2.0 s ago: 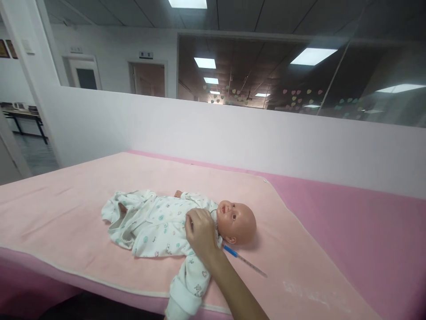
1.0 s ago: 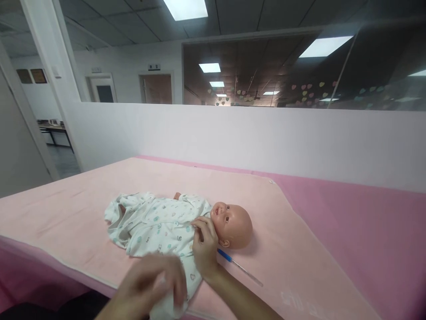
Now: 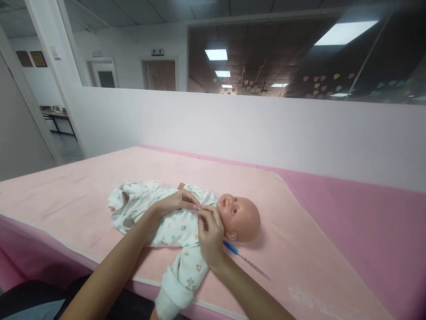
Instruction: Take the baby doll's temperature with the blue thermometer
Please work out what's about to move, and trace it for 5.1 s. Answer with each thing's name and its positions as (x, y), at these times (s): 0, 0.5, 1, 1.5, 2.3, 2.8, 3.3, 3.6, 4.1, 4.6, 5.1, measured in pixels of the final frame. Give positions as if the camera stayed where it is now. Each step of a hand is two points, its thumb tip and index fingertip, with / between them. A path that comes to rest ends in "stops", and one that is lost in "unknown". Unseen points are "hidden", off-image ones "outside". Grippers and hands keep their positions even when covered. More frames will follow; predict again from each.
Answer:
left hand: (198, 209)/(201, 210) (188, 212)/(195, 207) (181, 216)/(186, 213) (183, 214)/(183, 211) (181, 214)/(182, 213) (179, 211)/(180, 209) (180, 211)/(179, 210) (181, 212)/(183, 210) (182, 212)/(185, 210) (179, 213)/(185, 205) (178, 214)/(182, 214)
right hand: (202, 215)/(195, 214) (202, 220)/(195, 218) (200, 225)/(192, 223) (199, 224)/(192, 223) (199, 224)/(192, 222) (199, 224)/(192, 223) (199, 224)/(191, 223) (198, 224)/(191, 223) (198, 224)/(190, 223) (197, 225)/(190, 225) (198, 226)/(190, 227)

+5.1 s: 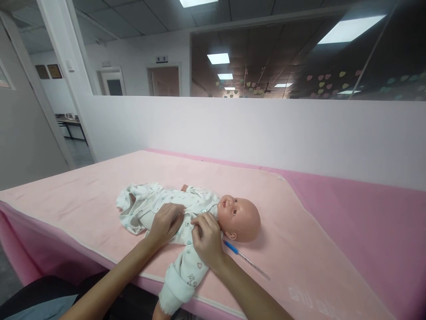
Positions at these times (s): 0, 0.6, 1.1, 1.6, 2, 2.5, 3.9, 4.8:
left hand: (181, 214)/(185, 214) (183, 215)/(189, 213) (182, 213)/(183, 210) (165, 216)/(166, 215) (163, 213)/(166, 212) (162, 214)/(161, 216) (200, 186)/(203, 191) (194, 178)/(197, 182)
right hand: (199, 225)/(192, 226) (201, 225)/(197, 219) (203, 227)/(199, 220) (202, 226)/(198, 223) (201, 228)/(195, 227) (201, 228)/(194, 225) unknown

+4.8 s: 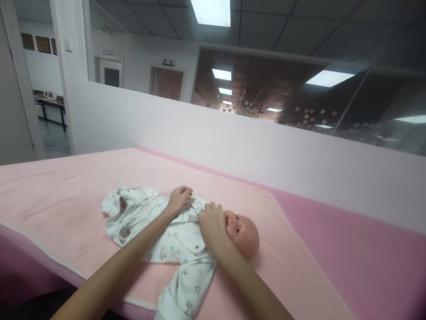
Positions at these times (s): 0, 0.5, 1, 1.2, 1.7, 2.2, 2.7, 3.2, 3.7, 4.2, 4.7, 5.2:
left hand: (193, 187)/(194, 191) (203, 199)/(195, 209) stops
right hand: (199, 209)/(197, 212) (221, 218)/(219, 220) (245, 213)/(236, 214) (247, 211)/(239, 215) (249, 213)/(238, 213) (250, 212)/(236, 214) (246, 215)/(237, 211) (247, 213)/(246, 199) (247, 215)/(236, 216) (245, 214)/(241, 204) (245, 215)/(237, 213) (246, 215)/(237, 217)

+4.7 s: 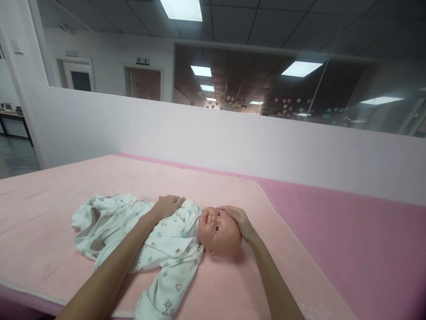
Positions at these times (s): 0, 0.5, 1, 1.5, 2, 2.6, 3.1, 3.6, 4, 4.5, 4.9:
blue-capped thermometer: hidden hidden hidden hidden hidden hidden hidden (201, 192) (185, 176) (182, 177) (179, 176)
left hand: (185, 197)/(179, 209) (185, 198)/(179, 209) (185, 198)/(179, 209) (185, 198)/(179, 209) (184, 196)/(186, 193) (183, 201)/(188, 193) (179, 195)/(185, 191) (182, 200)/(184, 201) (183, 210)/(187, 207) (164, 193)/(166, 191) (153, 190)/(156, 184)
right hand: (225, 207)/(218, 206) (225, 207)/(218, 210) (225, 207)/(218, 210) (225, 207)/(218, 208) (225, 207)/(219, 205) (221, 203)/(218, 206) (190, 203)/(186, 205) (218, 189)/(219, 199) (209, 176)/(208, 187) (206, 169)/(204, 186) (200, 170)/(199, 186)

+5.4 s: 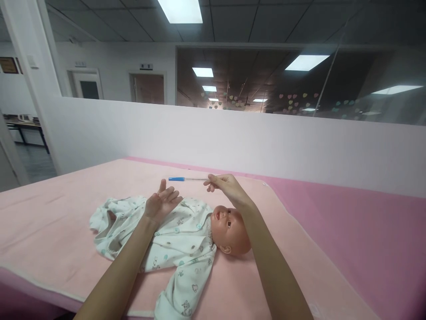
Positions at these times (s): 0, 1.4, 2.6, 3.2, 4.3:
blue-capped thermometer: (189, 180) (193, 179) (225, 271) hidden hidden
white patterned baby onesie: (170, 237) (170, 237) (160, 240) (157, 243) (166, 243)
left hand: (156, 192)/(166, 178) (163, 191)/(171, 181) (198, 226)/(202, 224) (196, 221)/(200, 221) (195, 227)/(198, 227)
right hand: (209, 173)/(212, 191) (214, 167)/(209, 183) (238, 282)/(246, 310) (194, 243)/(187, 235) (199, 233)/(196, 231)

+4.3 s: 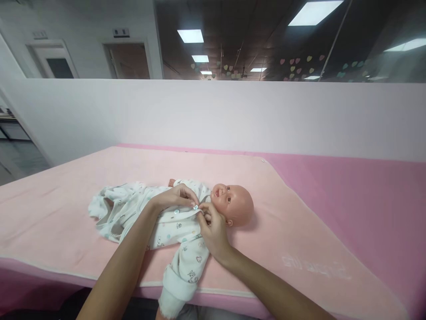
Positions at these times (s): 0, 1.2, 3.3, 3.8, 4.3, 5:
right hand: (200, 211)/(197, 209) (202, 209)/(201, 208) (201, 209)/(197, 204) (201, 211)/(197, 202) (181, 208)/(175, 198) (185, 212)/(181, 214)

